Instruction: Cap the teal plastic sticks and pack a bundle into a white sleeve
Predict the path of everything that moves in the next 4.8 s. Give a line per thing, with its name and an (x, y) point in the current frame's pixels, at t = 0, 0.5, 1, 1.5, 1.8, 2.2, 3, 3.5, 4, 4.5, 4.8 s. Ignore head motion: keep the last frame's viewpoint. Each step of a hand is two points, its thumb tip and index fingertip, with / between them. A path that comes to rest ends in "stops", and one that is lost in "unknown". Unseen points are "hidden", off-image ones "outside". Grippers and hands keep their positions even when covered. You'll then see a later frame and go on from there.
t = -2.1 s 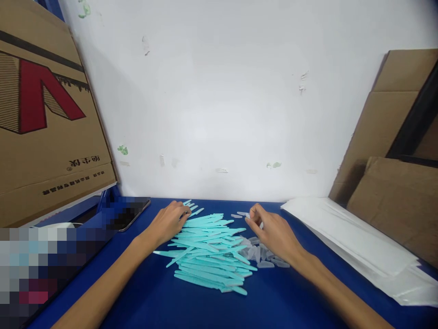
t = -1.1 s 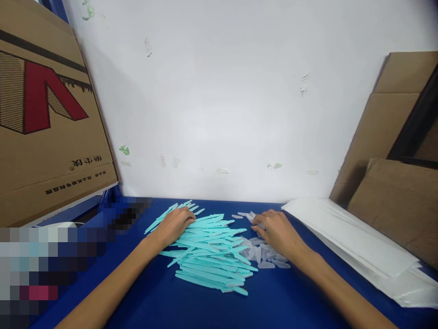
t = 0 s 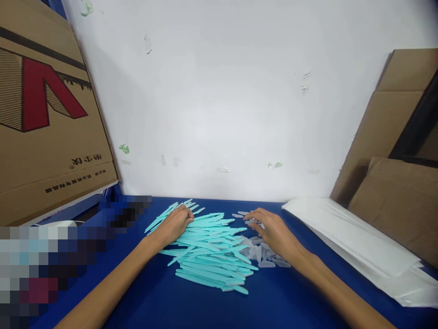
teal plastic stick: (198, 218) (202, 211) (215, 215) (220, 221) (220, 220) (199, 206) (187, 213) hidden hidden hidden hidden
clear plastic cap: (248, 221) (247, 217) (243, 214) (241, 221) (240, 222) (215, 198) (202, 208) hidden hidden hidden hidden
left hand: (191, 217)/(190, 222) (193, 211)/(194, 214) (202, 213)/(204, 217) (209, 218)/(215, 219) (210, 220)/(217, 219) (192, 209)/(196, 207) (180, 217)/(185, 217) (191, 214)/(192, 217) (194, 219)/(195, 221) (190, 218)/(191, 222) (188, 219)/(188, 223)
right hand: (251, 222)/(244, 221) (251, 219)/(244, 215) (248, 215)/(247, 214) (241, 223)/(242, 225) (240, 223)/(240, 224) (257, 205)/(258, 196) (258, 207)/(255, 201) (258, 222)/(256, 223) (256, 227)/(257, 228) (256, 227)/(257, 225) (258, 228)/(259, 228)

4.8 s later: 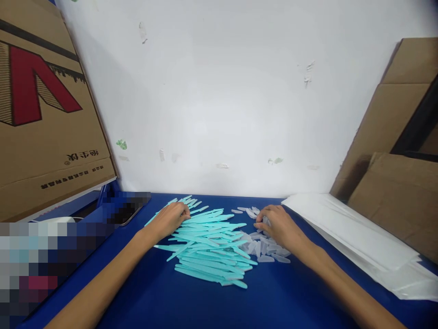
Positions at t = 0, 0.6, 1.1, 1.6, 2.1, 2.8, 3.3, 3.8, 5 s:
teal plastic stick: (203, 214) (202, 212) (201, 212) (200, 212) (201, 213) (202, 212) (211, 207) (217, 212) (221, 216)
clear plastic cap: hidden hidden hidden hidden hidden (248, 228) (245, 218) (244, 215) (242, 218)
left hand: (187, 215)/(188, 219) (187, 214)/(187, 218) (187, 214)/(190, 216) (187, 213)/(186, 219) (186, 213)/(186, 219) (185, 213)/(185, 220) (192, 206)/(193, 211) (197, 208)/(198, 211) (205, 213)/(209, 215)
right hand: (257, 223)/(258, 224) (251, 213)/(251, 217) (247, 222)/(247, 223) (247, 228)/(246, 229) (248, 229)/(247, 229) (250, 230)/(249, 232) (250, 217)/(248, 219) (248, 217)/(243, 215) (246, 221)/(238, 220)

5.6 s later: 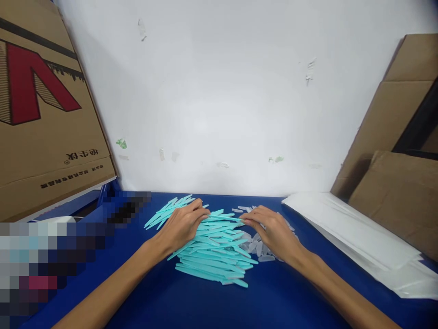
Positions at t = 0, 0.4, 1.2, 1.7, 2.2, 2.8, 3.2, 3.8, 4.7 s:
teal plastic stick: (222, 218) (222, 218) (189, 206) hidden hidden hidden hidden hidden hidden
clear plastic cap: (242, 220) (242, 220) (204, 199) hidden hidden hidden hidden hidden hidden
teal plastic stick: hidden hidden hidden hidden hidden (211, 217) (211, 217) (212, 216) (217, 210)
clear plastic cap: hidden hidden hidden hidden hidden hidden (256, 215) (254, 213) (247, 213)
left hand: (206, 214)/(209, 216) (206, 216)/(210, 217) (187, 206)/(187, 210) (187, 212)/(186, 215) (189, 214)/(188, 215) (203, 218)/(199, 219) (201, 217)/(198, 219) (200, 211)/(199, 216) (202, 210)/(206, 212)
right hand: (245, 221)/(239, 222) (246, 220)/(239, 220) (262, 213)/(261, 210) (260, 215)/(259, 214) (260, 217)/(258, 220) (259, 213)/(256, 215) (259, 214)/(257, 217) (256, 214)/(255, 215) (247, 216)/(245, 214)

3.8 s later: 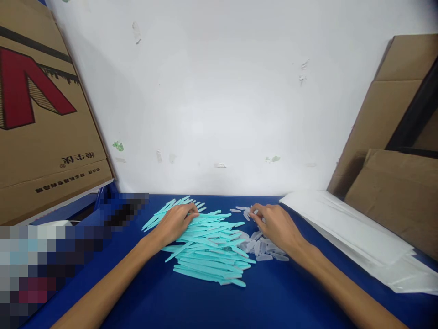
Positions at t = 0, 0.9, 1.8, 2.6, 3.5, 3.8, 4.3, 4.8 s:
teal plastic stick: (209, 217) (214, 211) (219, 214) (220, 219) (220, 224) (216, 213) (182, 209) hidden
clear plastic cap: (251, 213) (244, 213) (242, 216) (239, 221) (236, 225) (234, 211) (195, 202) hidden
left hand: (198, 212)/(197, 217) (199, 211)/(204, 213) (201, 212)/(205, 215) (206, 218)/(213, 217) (212, 223)/(220, 221) (206, 216)/(210, 214) (181, 207)/(182, 210) (197, 215)/(197, 217)
right hand: (254, 214)/(252, 215) (244, 215)/(242, 214) (242, 218)/(241, 218) (240, 222)/(235, 222) (237, 226)/(232, 224) (242, 217)/(236, 211) (261, 216)/(262, 216) (256, 219)/(255, 219)

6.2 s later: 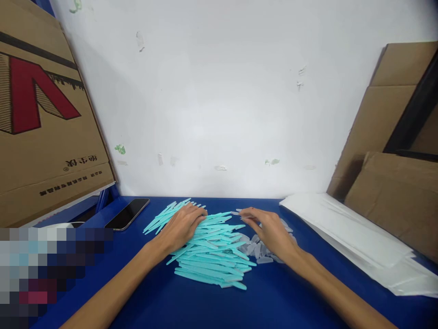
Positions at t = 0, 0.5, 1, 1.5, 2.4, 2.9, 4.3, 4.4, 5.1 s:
teal plastic stick: (213, 215) (216, 219) (217, 218) (217, 218) (219, 223) (218, 226) (180, 211) hidden hidden
clear plastic cap: (238, 213) (236, 215) (236, 215) (236, 216) (235, 222) (234, 225) (193, 205) hidden hidden
left hand: (204, 217)/(207, 218) (208, 220)/(211, 221) (208, 220)/(211, 221) (208, 221)/(212, 222) (213, 226)/(217, 227) (211, 225)/(216, 227) (181, 208)/(182, 212) (188, 210)/(189, 212) (204, 223)/(201, 225)
right hand: (244, 219)/(238, 216) (239, 218)/(237, 216) (242, 214)/(240, 215) (241, 217)/(239, 216) (237, 221)/(236, 221) (237, 224)/(235, 226) (249, 224)/(242, 214) (250, 224)/(243, 215) (252, 224)/(242, 222)

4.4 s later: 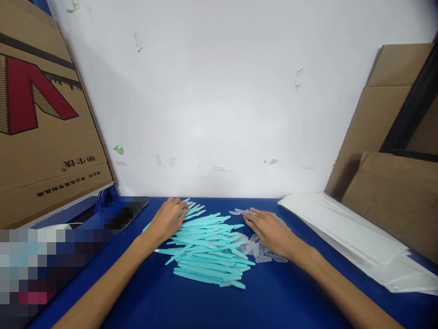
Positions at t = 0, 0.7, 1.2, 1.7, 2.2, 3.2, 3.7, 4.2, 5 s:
teal plastic stick: hidden hidden hidden (209, 221) (208, 221) (207, 219) (205, 215) (208, 214) (218, 218)
clear plastic cap: hidden hidden hidden hidden hidden hidden (249, 223) (248, 218) (239, 216)
left hand: (187, 210)/(188, 212) (203, 223)/(200, 225) (201, 222)/(200, 225) (200, 219)/(200, 222) (200, 221)/(201, 221) (201, 217)/(204, 219) (202, 216)/(205, 214) (204, 216)/(207, 216) (210, 222)/(213, 222)
right hand: (249, 223)/(242, 215) (250, 224)/(241, 222) (252, 224)/(243, 223) (253, 222)/(245, 222) (253, 222)/(248, 227) (253, 221)/(248, 224) (253, 224)/(247, 224) (251, 220)/(252, 226) (243, 221)/(236, 217)

